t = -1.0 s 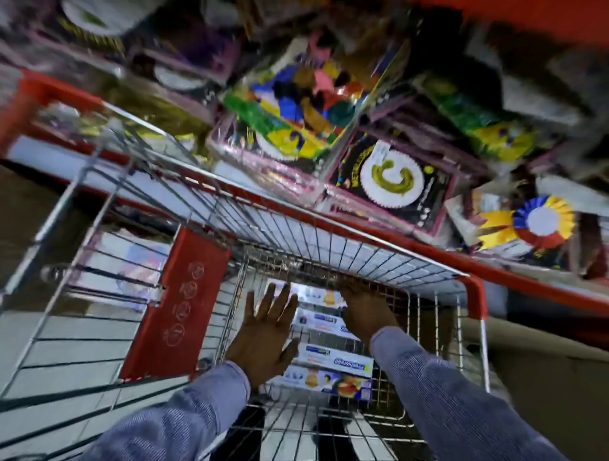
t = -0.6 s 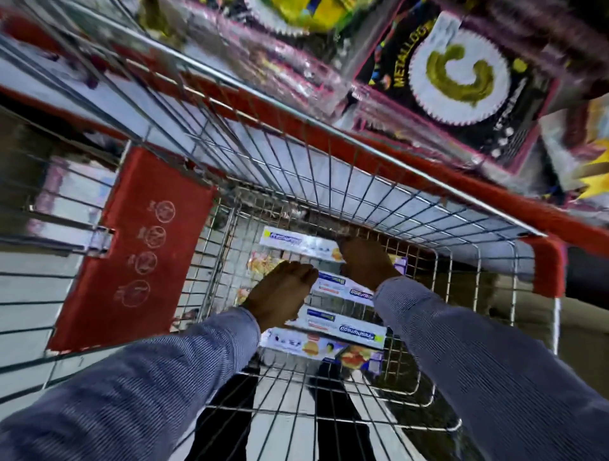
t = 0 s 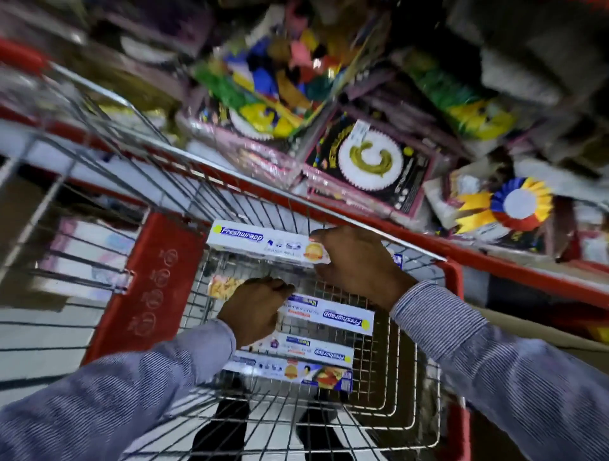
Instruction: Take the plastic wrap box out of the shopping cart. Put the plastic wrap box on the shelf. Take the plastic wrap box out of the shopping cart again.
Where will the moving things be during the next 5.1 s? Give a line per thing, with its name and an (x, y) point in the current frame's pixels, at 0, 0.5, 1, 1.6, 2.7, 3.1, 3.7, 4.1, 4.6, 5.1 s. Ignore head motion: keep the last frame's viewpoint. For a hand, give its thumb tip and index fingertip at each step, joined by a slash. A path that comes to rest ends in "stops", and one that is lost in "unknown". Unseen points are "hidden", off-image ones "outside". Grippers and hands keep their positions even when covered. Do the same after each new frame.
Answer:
white Freshwrapp plastic wrap box: (303, 247) outside outside outside outside outside stops
white Freshwrapp plastic wrap box: (292, 305) (342, 31) outside outside outside outside stops
white Freshwrapp plastic wrap box: (290, 347) (290, 347) (290, 347) (290, 347) (290, 347) (290, 347) (290, 347) (291, 333) (298, 283) outside
white Freshwrapp plastic wrap box: (284, 370) (284, 370) (284, 370) (284, 370) (284, 370) (284, 370) (284, 370) (276, 368) (281, 359) (317, 178)
left hand: (267, 319)/(286, 290) (254, 60)/outside unknown

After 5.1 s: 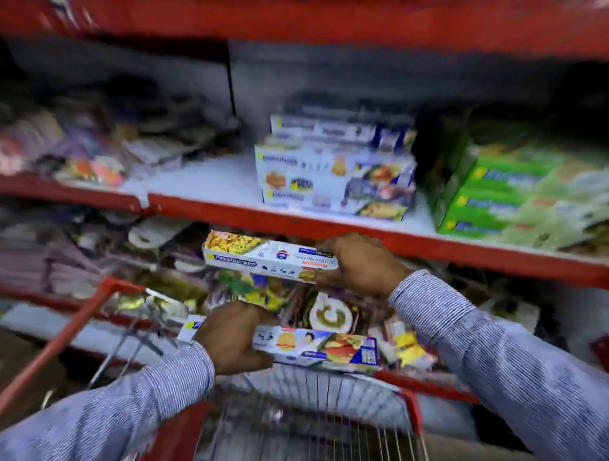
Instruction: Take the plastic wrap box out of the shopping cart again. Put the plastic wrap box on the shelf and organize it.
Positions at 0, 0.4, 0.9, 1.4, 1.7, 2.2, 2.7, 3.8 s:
white Freshwrapp plastic wrap box: (288, 259) (319, 141) (337, 136) (352, 113) (344, 116) stops
white Freshwrapp plastic wrap box: (281, 344) (313, 212) (320, 174) (342, 130) stops
left hand: (277, 361)/(273, 334) (305, 224)/(312, 190) (317, 183)/(320, 160) (341, 137)/(339, 119) (342, 140)/(342, 126) (327, 136)/(339, 120) (325, 153)/(330, 116) (315, 161)/(312, 122)
right hand: (309, 277)/(313, 255) (337, 156)/(347, 147) (352, 137)/(353, 119) (375, 109)/(374, 119) (371, 128)/(373, 132) (367, 130)/(370, 123) (355, 161)/(367, 128) (350, 157)/(372, 117)

